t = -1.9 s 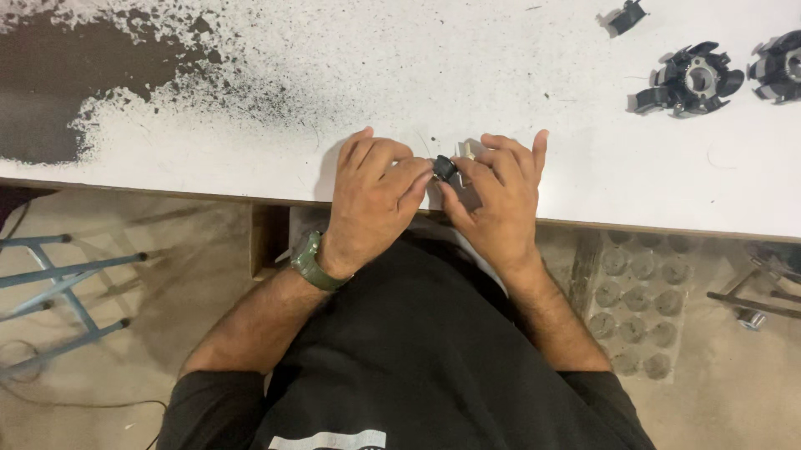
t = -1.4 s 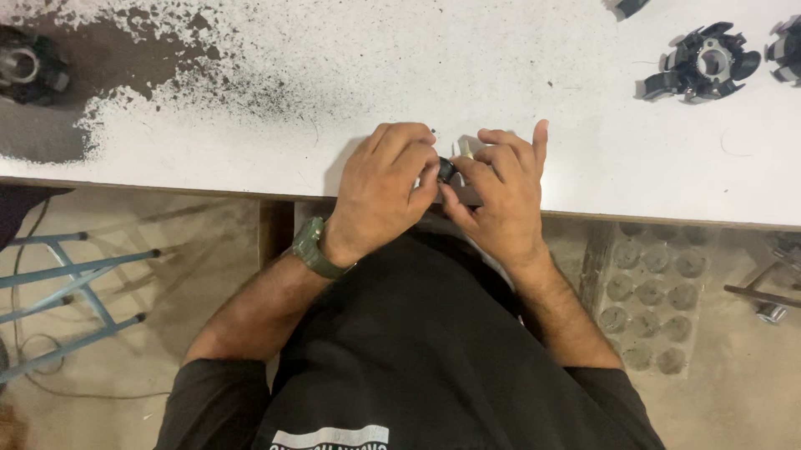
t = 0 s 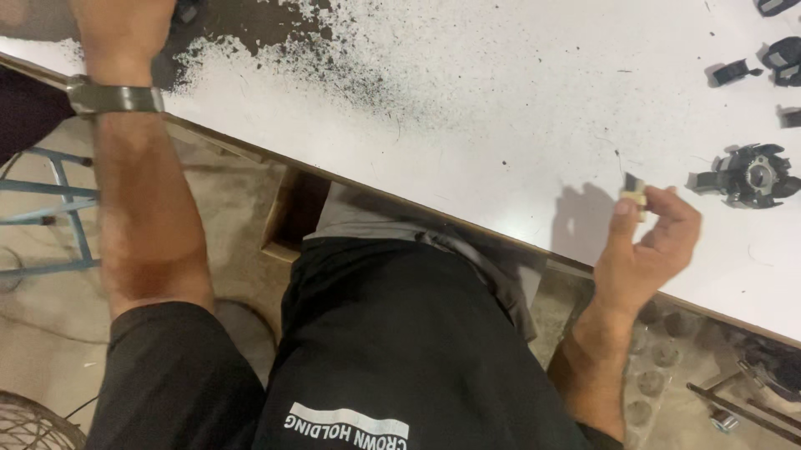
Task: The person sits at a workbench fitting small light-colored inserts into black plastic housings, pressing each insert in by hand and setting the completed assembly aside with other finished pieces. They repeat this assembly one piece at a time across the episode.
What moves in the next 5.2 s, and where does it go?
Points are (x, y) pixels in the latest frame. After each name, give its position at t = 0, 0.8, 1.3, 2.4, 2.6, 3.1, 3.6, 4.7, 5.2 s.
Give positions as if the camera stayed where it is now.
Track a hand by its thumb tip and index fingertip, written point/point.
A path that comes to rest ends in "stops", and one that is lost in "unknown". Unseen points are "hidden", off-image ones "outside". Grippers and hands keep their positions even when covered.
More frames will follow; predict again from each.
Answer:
small blade with taped handle: (635, 195) (538, 207) (517, 216) (521, 218) (518, 217) (513, 220) (515, 219) (521, 213) (517, 224)
round black stator housing with metal hub: (183, 10) (507, 186) (494, 194) (494, 196) (492, 197) (490, 202) (494, 203) (488, 205) (493, 210)
left hand: (210, 15)/outside (496, 232)/(522, 162) (485, 196)/(490, 180) (481, 198)/(478, 192) (481, 200)/(476, 195) (484, 199)/(481, 190) (489, 203)/(480, 199) (480, 186)/(479, 178) (489, 187)/(486, 181)
right hand: (631, 204)/(646, 198) (535, 215)/(554, 202) (507, 212)/(518, 196) (509, 214)/(517, 202) (508, 213)/(514, 201) (504, 214)/(508, 201) (507, 214)/(509, 203) (511, 208)/(519, 197) (508, 215)/(515, 204)

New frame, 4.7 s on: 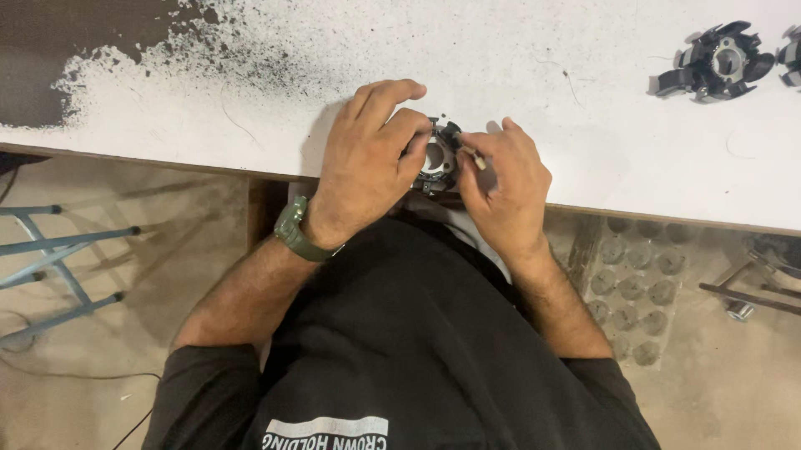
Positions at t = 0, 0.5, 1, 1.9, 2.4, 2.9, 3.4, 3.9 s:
small blade with taped handle: (474, 156) (473, 168) (466, 167) (623, 113) (471, 153) (468, 162) (460, 166) (469, 166)
round black stator housing with metal hub: (432, 156) (442, 162) (436, 162) (647, 73) stops
round black stator housing with metal hub: hidden hidden hidden hidden (418, 140) (425, 146) (428, 155) (434, 151)
right hand: (464, 153)/(467, 139) (462, 162)/(463, 148) (457, 164)/(455, 149) (621, 130)/(629, 116) (467, 156)/(474, 141) (459, 159)/(463, 143) (449, 162)/(449, 146) (455, 160)/(458, 148)

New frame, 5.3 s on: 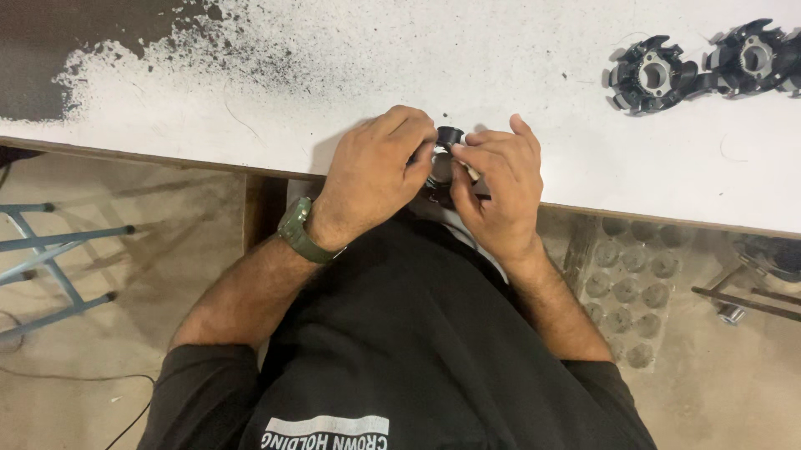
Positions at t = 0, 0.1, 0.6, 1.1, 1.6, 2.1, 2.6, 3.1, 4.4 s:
small blade with taped handle: (471, 171) (469, 169) (469, 179) (468, 174) (506, 158) (613, 96) (482, 136) (471, 149) (481, 154)
round black stator housing with metal hub: (441, 165) (441, 164) (444, 163) (443, 163) (479, 150) (615, 84) stops
round black stator housing with metal hub: hidden hidden hidden hidden hidden (308, 29) (436, 130) (435, 137) (438, 142)
left hand: (427, 150)/(429, 136) (425, 151)/(428, 136) (426, 147)/(423, 133) (420, 156)/(423, 130) (395, 118)/(383, 96) (315, 67)/outside (442, 170)/(455, 102) (433, 138)/(433, 122) (436, 137)/(431, 110)
right hand: (460, 162)/(458, 151) (458, 164)/(456, 151) (459, 170)/(457, 162) (459, 168)/(455, 158) (493, 145)/(490, 134) (608, 105)/(621, 91) (483, 147)/(489, 133) (463, 148)/(465, 131) (471, 146)/(471, 133)

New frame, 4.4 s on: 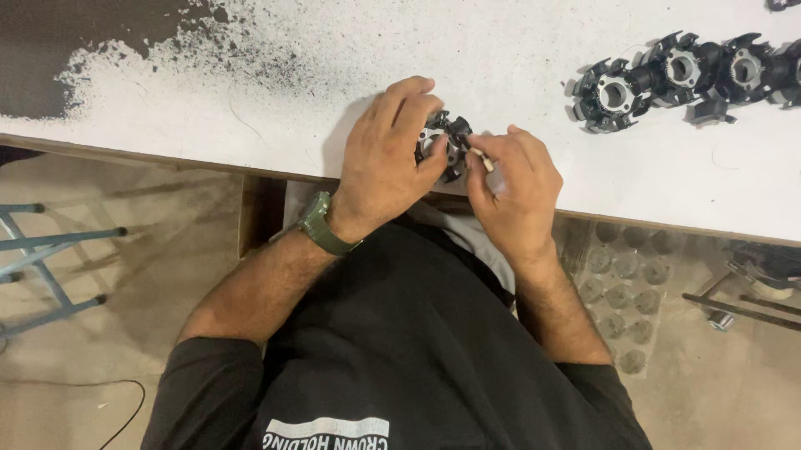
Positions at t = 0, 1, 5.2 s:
small blade with taped handle: (482, 159) (475, 162) outside
round black stator housing with metal hub: (439, 146) (446, 156) outside
right hand: (472, 151)/(473, 138) (465, 155)/(464, 143) outside

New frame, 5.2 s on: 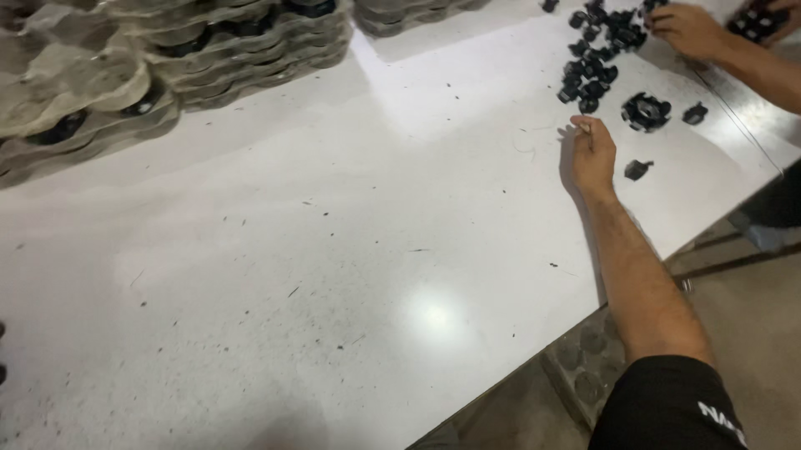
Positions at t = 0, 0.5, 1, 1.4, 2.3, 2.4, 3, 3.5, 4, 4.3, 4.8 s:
small blade with taped handle: (582, 126) (327, 300) outside outside outside outside (392, 430) (376, 436) (379, 445) (376, 445) outside
right hand: (576, 116)/(565, 100) (329, 293)/(310, 292) outside outside outside outside (379, 443)/(361, 434) outside/(351, 441) outside outside outside

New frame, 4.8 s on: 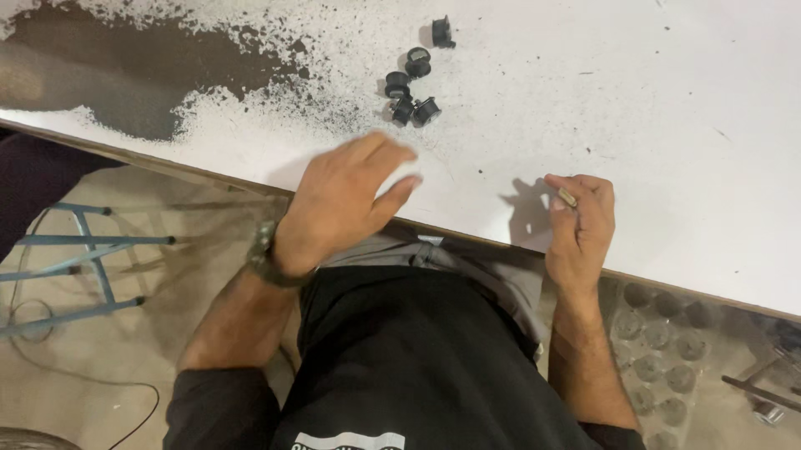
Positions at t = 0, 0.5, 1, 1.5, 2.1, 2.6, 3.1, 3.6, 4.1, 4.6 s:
small blade with taped handle: (566, 196) (552, 182) (519, 176) (532, 165) (530, 170) (527, 213) (517, 220) (518, 224) (518, 222) (505, 206)
small black plastic bobbin: (425, 111) (465, 176) (497, 202) (514, 194) (499, 183) (494, 189) (502, 188) (504, 187) (500, 184) (497, 180)
left hand: (413, 186)/(408, 165) (470, 174)/(460, 157) (477, 207)/(488, 173) (502, 206)/(519, 178) (469, 208)/(471, 194) (496, 235)/(473, 199) (488, 207)/(485, 195) (494, 209)/(491, 205) (486, 201)/(486, 195) (480, 197)/(478, 195)
right hand: (561, 200)/(551, 181) (538, 203)/(541, 189) (494, 221)/(502, 185) (508, 205)/(521, 182) (504, 202)/(521, 190) (519, 217)/(535, 201) (506, 219)/(511, 206) (506, 220)/(511, 207) (507, 217)/(508, 205) (503, 214)/(503, 206)

